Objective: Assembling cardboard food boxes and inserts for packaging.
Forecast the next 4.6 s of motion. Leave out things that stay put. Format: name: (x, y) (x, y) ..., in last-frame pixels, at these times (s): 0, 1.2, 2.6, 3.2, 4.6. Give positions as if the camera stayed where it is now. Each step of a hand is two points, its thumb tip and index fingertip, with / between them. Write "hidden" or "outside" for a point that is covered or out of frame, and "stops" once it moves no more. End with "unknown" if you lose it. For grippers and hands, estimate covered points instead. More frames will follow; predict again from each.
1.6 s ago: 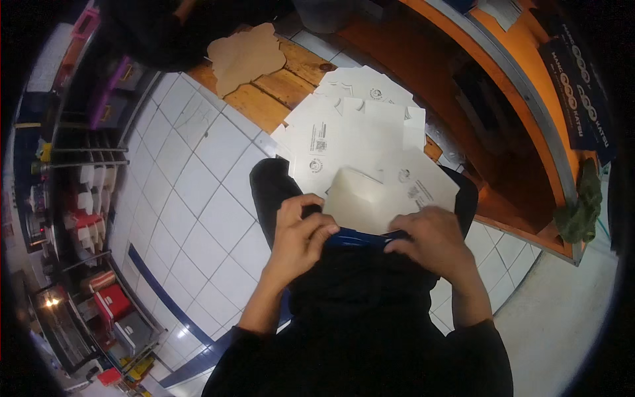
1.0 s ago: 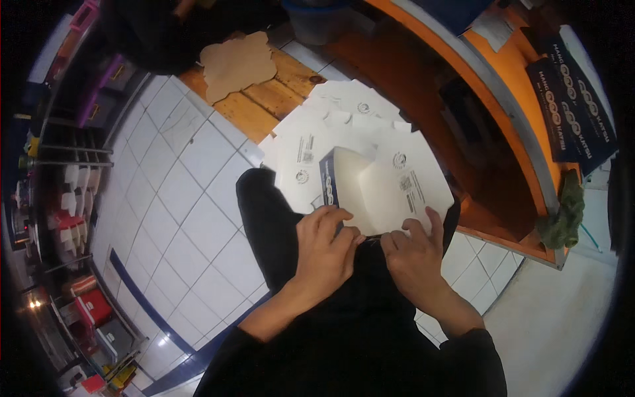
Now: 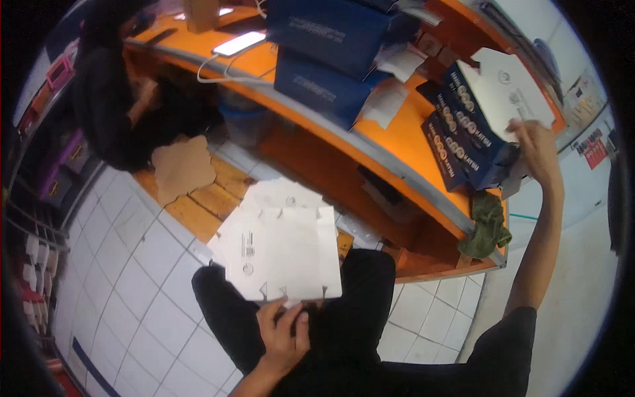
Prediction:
navy and white cardboard food box: (486, 104) (443, 121) stops
navy and white cardboard food box: (283, 250) (286, 252) (282, 253) (283, 253) (299, 269)
left hand: (301, 316)/(294, 305) (227, 324)/(228, 323) (230, 385)/(232, 386) (295, 317)/(295, 316) (290, 290)/(290, 284)
right hand: (514, 127)/(517, 125) (326, 289)/(326, 286) (313, 297)/(311, 287) (311, 287)/(312, 283) (311, 294)/(309, 287)

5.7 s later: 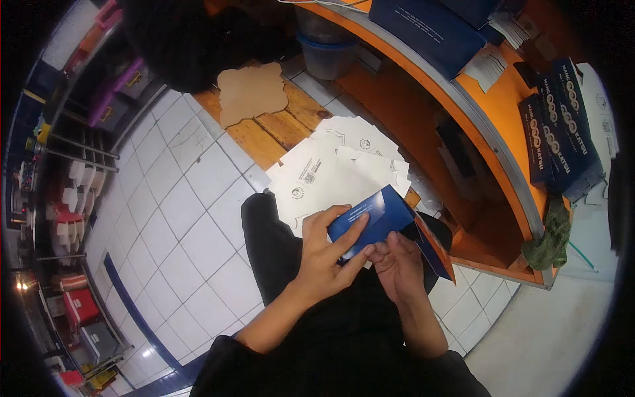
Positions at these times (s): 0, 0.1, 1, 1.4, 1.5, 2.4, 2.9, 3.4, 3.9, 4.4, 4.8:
navy and white cardboard food box: (387, 226) (388, 228) (360, 245) (362, 249) (361, 248) (356, 236) (379, 219) hidden hidden (599, 115) (599, 115)
navy and white cardboard food box: (332, 181) (332, 181) (332, 181) (332, 181) (332, 181) (332, 181) (332, 181) (332, 181) (332, 181) (347, 196) (345, 189)
left hand: (366, 247)/(367, 216) (366, 248)/(360, 216) (315, 249)/(331, 241) (315, 285)/(328, 279) (309, 284)/(316, 280) (314, 254)/(310, 250) (350, 265)/(349, 261) (359, 288)/(359, 285) (374, 288)/(373, 279) (309, 247)/(306, 239) (324, 266)/(322, 264)
right hand: (390, 230)/(379, 233) (381, 236)/(371, 240) (353, 308)/(345, 271) (362, 295)/(355, 286) (368, 286)/(362, 281) (380, 280)/(385, 273) (383, 270)/(383, 263) (574, 253)/(583, 238) unknown

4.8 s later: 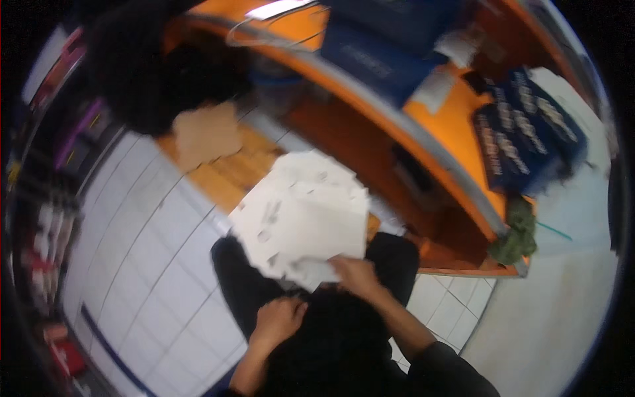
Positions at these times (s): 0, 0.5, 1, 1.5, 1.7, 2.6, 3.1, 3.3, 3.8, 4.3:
navy and white cardboard food box: (306, 226) (300, 249) (342, 247) (339, 261) (340, 263) (355, 280) (334, 262) (338, 265) (330, 263) (336, 271)
left hand: (298, 301)/(296, 299) (309, 267)/(310, 256) (333, 308)/(335, 286) (341, 297)/(349, 273) (335, 287)/(338, 262) (324, 327)/(302, 257) (286, 295)/(287, 270) (288, 316)/(294, 288) (292, 292)/(292, 287) (301, 294)/(306, 286)
right hand: (335, 269)/(333, 265) (340, 269)/(340, 270) (342, 255)/(337, 250) (363, 249)/(346, 244) (353, 264)/(337, 261) (354, 268)/(335, 267) (333, 317)/(319, 303) (336, 310)/(326, 304) (343, 286)/(344, 286) (332, 302)/(337, 300)

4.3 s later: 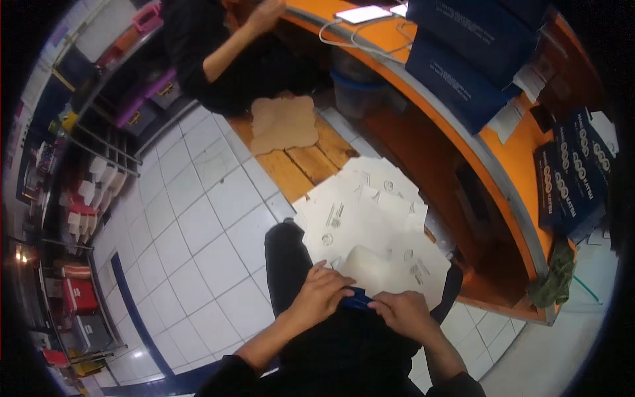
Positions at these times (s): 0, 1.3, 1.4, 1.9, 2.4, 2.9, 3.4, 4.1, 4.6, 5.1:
navy and white cardboard food box: (387, 276) (377, 246) (400, 232) hidden hidden (600, 135) stops
navy and white cardboard food box: (357, 223) (357, 223) (357, 223) (357, 223) (357, 223) (359, 232) (364, 235) (374, 234) (393, 239) (383, 233)
left hand: (346, 291)/(353, 284) (365, 299)/(366, 296) (366, 307)/(368, 306) (383, 321)/(383, 315) (373, 302)/(374, 295) (347, 279)/(343, 270) (341, 288)/(341, 282) (367, 261)/(366, 248) (364, 274)/(376, 261) (388, 309)/(399, 284)
right hand: (372, 306)/(377, 305) (392, 299)/(392, 287) (393, 305)/(390, 291) unknown

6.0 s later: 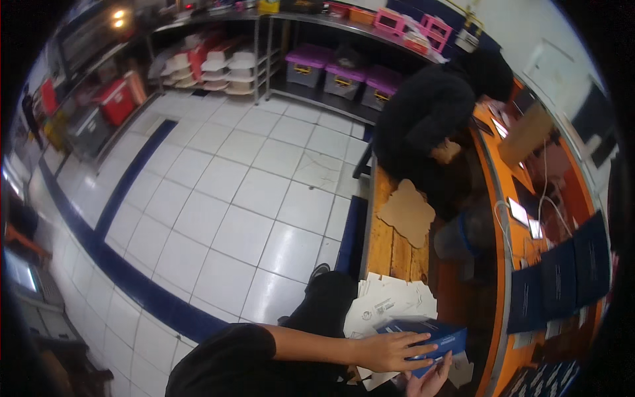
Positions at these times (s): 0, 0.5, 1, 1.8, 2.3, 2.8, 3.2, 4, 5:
navy and white cardboard food box: (427, 342) (439, 342) (422, 359) (415, 377) (384, 371) (403, 369) (408, 371) (414, 373) (440, 363)
left hand: (405, 375)/(429, 360) (416, 356)/(430, 340) (400, 369)/(416, 357) (368, 389)/(401, 347) (340, 350)/(347, 344) (350, 346)/(351, 346) (359, 357)/(363, 356) (359, 365)/(364, 366) (363, 380)/(375, 382)
right hand: (449, 354)/(440, 343) (441, 348)/(435, 338) (423, 363)/(417, 356) (411, 374)/(404, 362) (331, 394)/(337, 378) (367, 385)/(364, 383) (367, 383)/(362, 385) (365, 386)/(362, 388) (378, 391)/(382, 382)

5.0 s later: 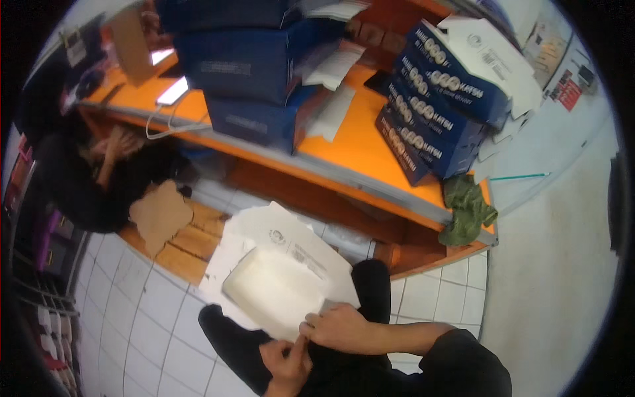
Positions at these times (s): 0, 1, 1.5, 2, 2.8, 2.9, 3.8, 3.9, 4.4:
navy and white cardboard food box: (288, 278) (495, 40) (438, 20) (447, 12) hidden hidden hidden hidden hidden
navy and white cardboard food box: (258, 274) (258, 274) (258, 274) (267, 281) (281, 277) (280, 276) (306, 281) (314, 276) (309, 279)
left hand: (298, 347)/(301, 341) (319, 337)/(313, 329) (324, 329)/(317, 318) (288, 332)/(276, 320) (284, 335)/(281, 329) (287, 337)/(284, 331) (289, 324)/(289, 309) (303, 335)/(296, 315) (295, 325)/(287, 308)
right hand: (320, 332)/(310, 324) (518, 76)/(523, 76) (477, 66)/(484, 60) (458, 147)/(470, 111) (321, 311)/(314, 301) (320, 308)/(315, 300) (296, 315)/(294, 311) (299, 295)/(295, 295) (305, 288)/(290, 290)

